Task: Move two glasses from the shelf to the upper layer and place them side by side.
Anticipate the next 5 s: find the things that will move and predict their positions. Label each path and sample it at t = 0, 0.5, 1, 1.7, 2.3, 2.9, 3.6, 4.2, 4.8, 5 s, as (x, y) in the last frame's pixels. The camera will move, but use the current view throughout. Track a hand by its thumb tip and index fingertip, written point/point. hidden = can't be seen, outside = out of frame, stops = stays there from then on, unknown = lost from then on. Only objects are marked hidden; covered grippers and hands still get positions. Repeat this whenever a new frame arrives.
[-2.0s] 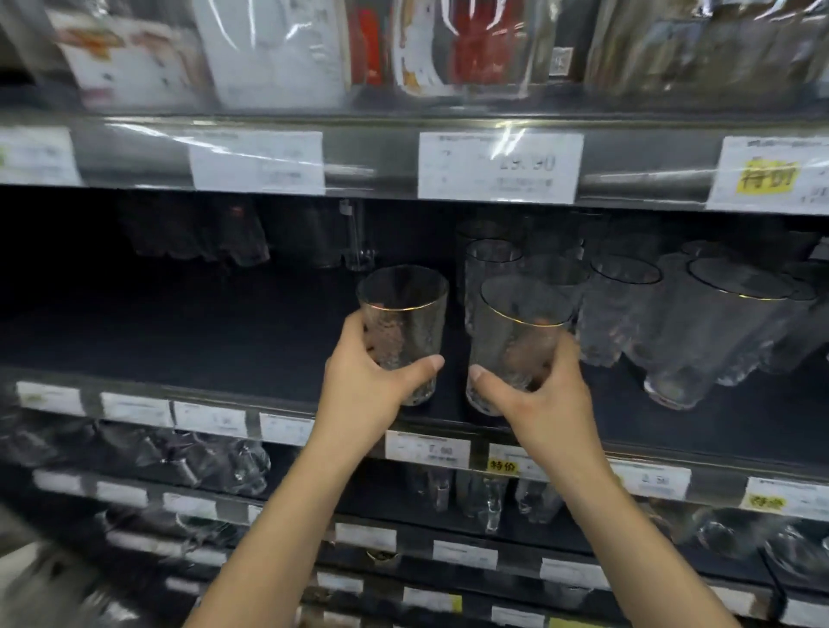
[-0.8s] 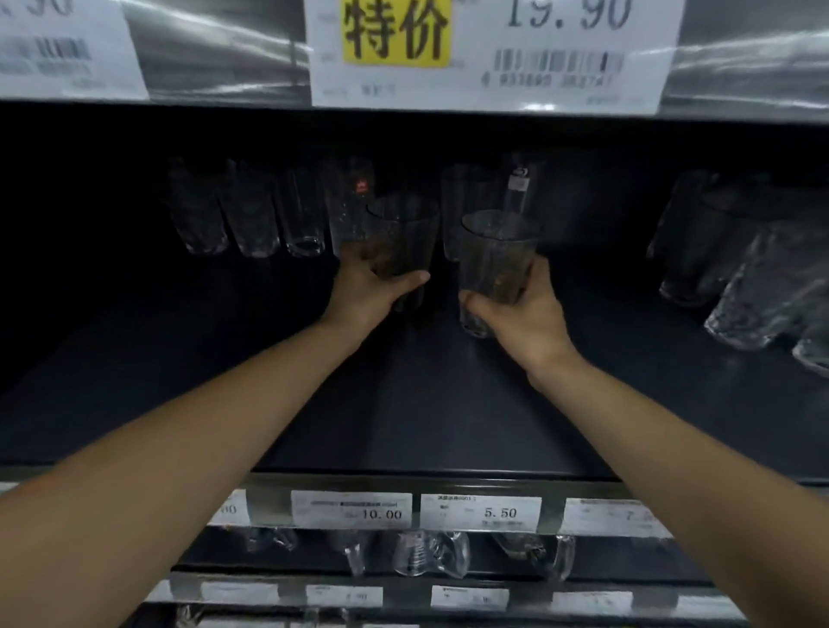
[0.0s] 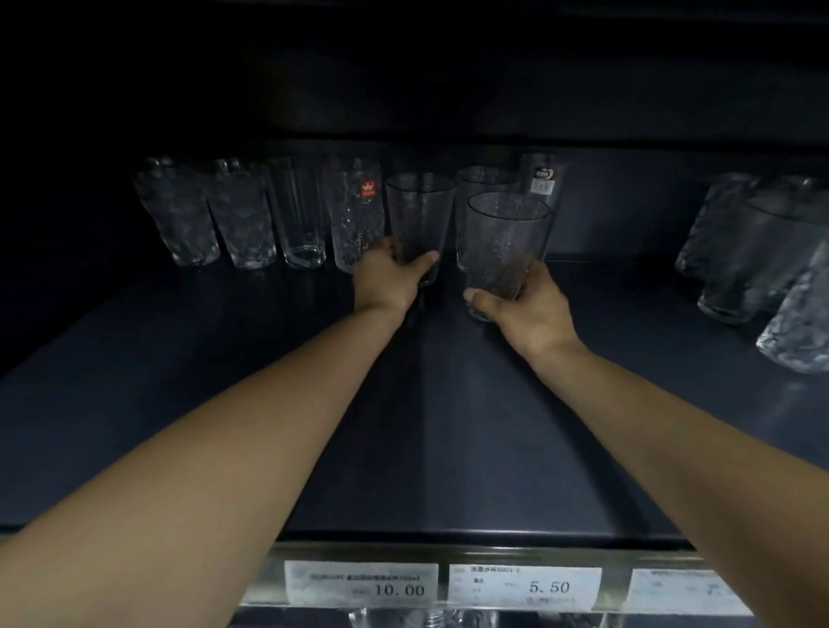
gold-rimmed hammered glass: (420, 228) (419, 221) (419, 217) (420, 217) (419, 218) (419, 209) stops
left hand: (432, 250)/(411, 251) (433, 241)/(410, 239) (432, 238)/(408, 236) (433, 237)/(410, 241) (424, 251)/(408, 264) (598, 384)/(604, 370) outside outside outside outside
right hand: (466, 289)/(506, 258) (473, 283)/(507, 257) (474, 284)/(508, 267) (474, 281)/(508, 268) (475, 285)/(510, 269) (792, 444)/(790, 412) unknown

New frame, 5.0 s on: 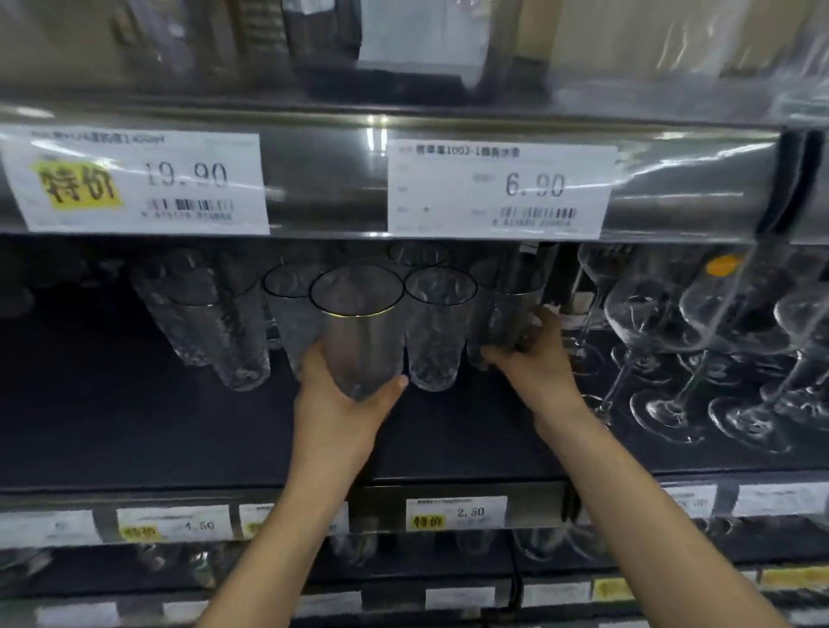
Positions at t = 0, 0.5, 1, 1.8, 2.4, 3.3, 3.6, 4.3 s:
tall gold-rimmed hammered glass: (360, 331) (360, 341) (344, 357) outside outside outside outside outside
gold-rimmed hammered glass: (503, 315) (508, 317) (528, 353) (118, 473) outside outside outside outside
left hand: (405, 375)/(346, 331) (408, 373)/(350, 339) (400, 384)/(336, 358) outside outside outside outside outside
right hand: (474, 348)/(518, 309) (475, 346)/(499, 317) (486, 380)/(520, 335) (65, 555)/(109, 433) outside outside outside outside

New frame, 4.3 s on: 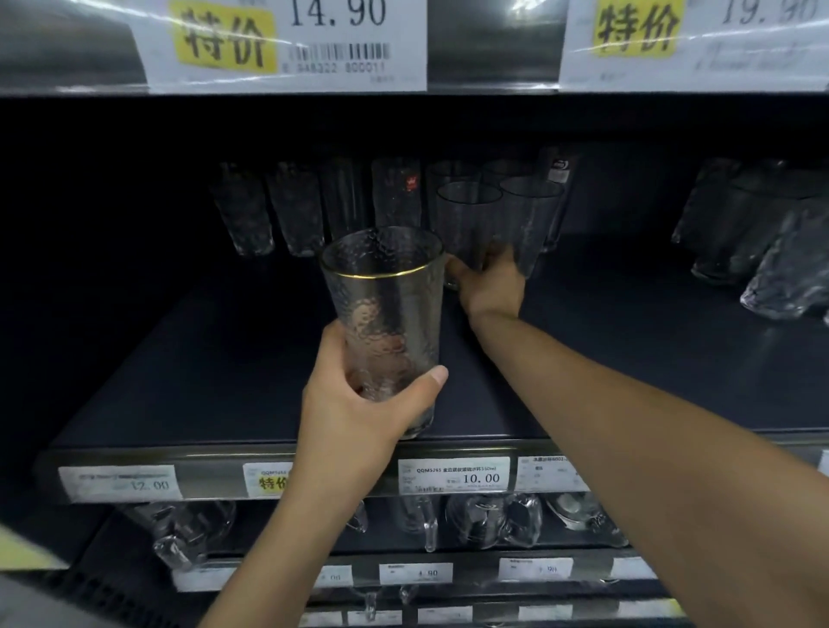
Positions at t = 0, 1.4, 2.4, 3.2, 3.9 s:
tall gold-rimmed hammered glass: (387, 328) (400, 327) (678, 250) (627, 206) (616, 196)
left hand: (441, 375)/(394, 324) (451, 383)/(401, 334) (702, 288)/(641, 243) (648, 234)/(585, 223) (624, 223)/(588, 226)
right hand: (445, 254)/(481, 251) (454, 254)/(473, 254) (731, 367)/(698, 326) (730, 361)/(695, 319) (743, 360)/(694, 319)

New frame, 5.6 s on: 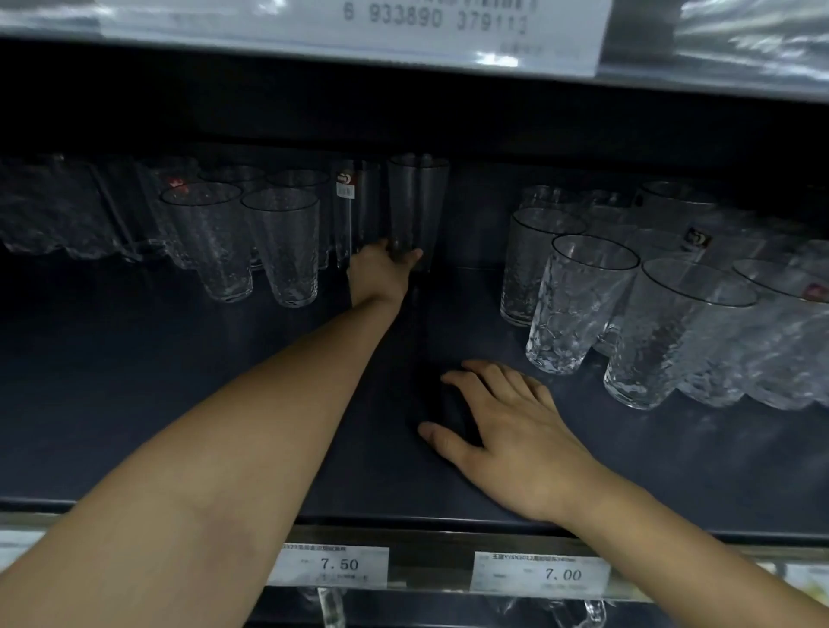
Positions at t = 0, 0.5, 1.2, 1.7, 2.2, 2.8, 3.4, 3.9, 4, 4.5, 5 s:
tall gold-rimmed hammered glass: (417, 211) (422, 233) (422, 233) (422, 233) (422, 233) (422, 233) (422, 233) hidden hidden hidden hidden
gold-rimmed diamond-pattern glass: hidden (742, 334) (742, 334) (746, 326) (723, 329) (826, 393) (347, 527) outside outside outside outside
gold-rimmed diamond-pattern glass: hidden outside outside outside outside outside (601, 478) outside outside outside outside
left hand: (419, 248)/(397, 252) (439, 320)/(434, 305) outside/(816, 381) (824, 374)/(763, 331) (784, 370)/(732, 337) outside (480, 601)/(363, 531) outside outside outside outside
right hand: (424, 423)/(435, 365) (469, 392)/(467, 391) outside outside outside outside (554, 608)/(583, 443) outside outside outside outside

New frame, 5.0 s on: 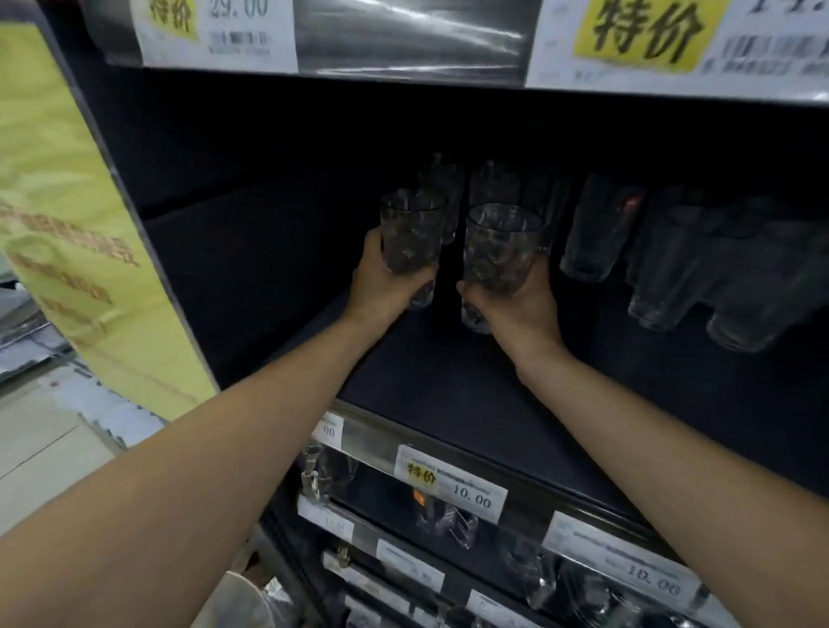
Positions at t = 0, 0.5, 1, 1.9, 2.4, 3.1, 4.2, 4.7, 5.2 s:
gold-rimmed diamond-pattern glass: (412, 247) (413, 223) (419, 217) (422, 215) (423, 213) (422, 214) stops
gold-rimmed diamond-pattern glass: (497, 265) (480, 247) (480, 231) (482, 227) (482, 227) (479, 227) stops
left hand: (437, 265)/(401, 232) (432, 239)/(404, 220) (435, 234)/(414, 216) (442, 236)/(417, 216) (443, 235)/(418, 220) (442, 234)/(418, 222) (438, 233)/(413, 225) (429, 262)/(429, 250) (808, 421)/(825, 390)
right hand: (459, 284)/(503, 252) (442, 264)/(483, 241) (454, 247)/(491, 229) (458, 244)/(492, 237) (458, 242)/(490, 236) (456, 242)/(483, 238) (456, 247)/(485, 238) (480, 271)/(501, 271) outside

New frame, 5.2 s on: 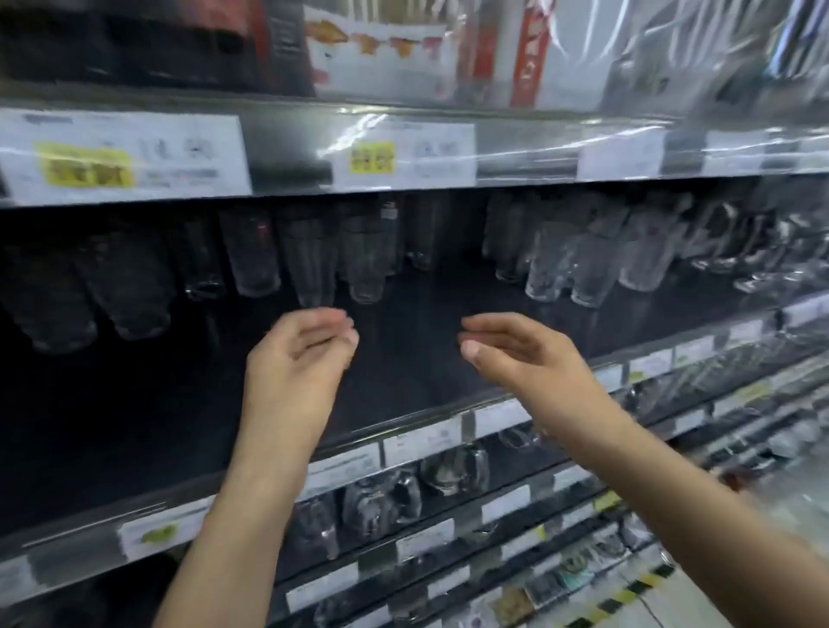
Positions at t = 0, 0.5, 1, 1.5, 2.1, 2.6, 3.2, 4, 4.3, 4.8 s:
textured glass with red sticker: (646, 250) (646, 250) (646, 250) (646, 249) (616, 259) (612, 275) (661, 288) (468, 410) (348, 419) (178, 398)
gold-rimmed diamond-pattern glass: hidden hidden (679, 232) (679, 232) (661, 234) (683, 239) (757, 259) (612, 339) (526, 335) (363, 321)
left hand: (352, 331)/(349, 313) (742, 326)/(747, 314) (784, 291)/(753, 275) (694, 263)/(704, 245) (678, 265)/(655, 252) (681, 268)/(638, 257) (751, 276)/(728, 259) (586, 381)/(548, 371) (459, 386)/(403, 380) (267, 370)/(175, 360)
right hand: (461, 347)/(458, 325) outside outside (695, 258)/(690, 253) (649, 254)/(644, 241) (664, 256)/(656, 247) (726, 290)/(718, 254) (577, 377)/(563, 318) (491, 366)/(476, 319) (334, 355)/(328, 309)

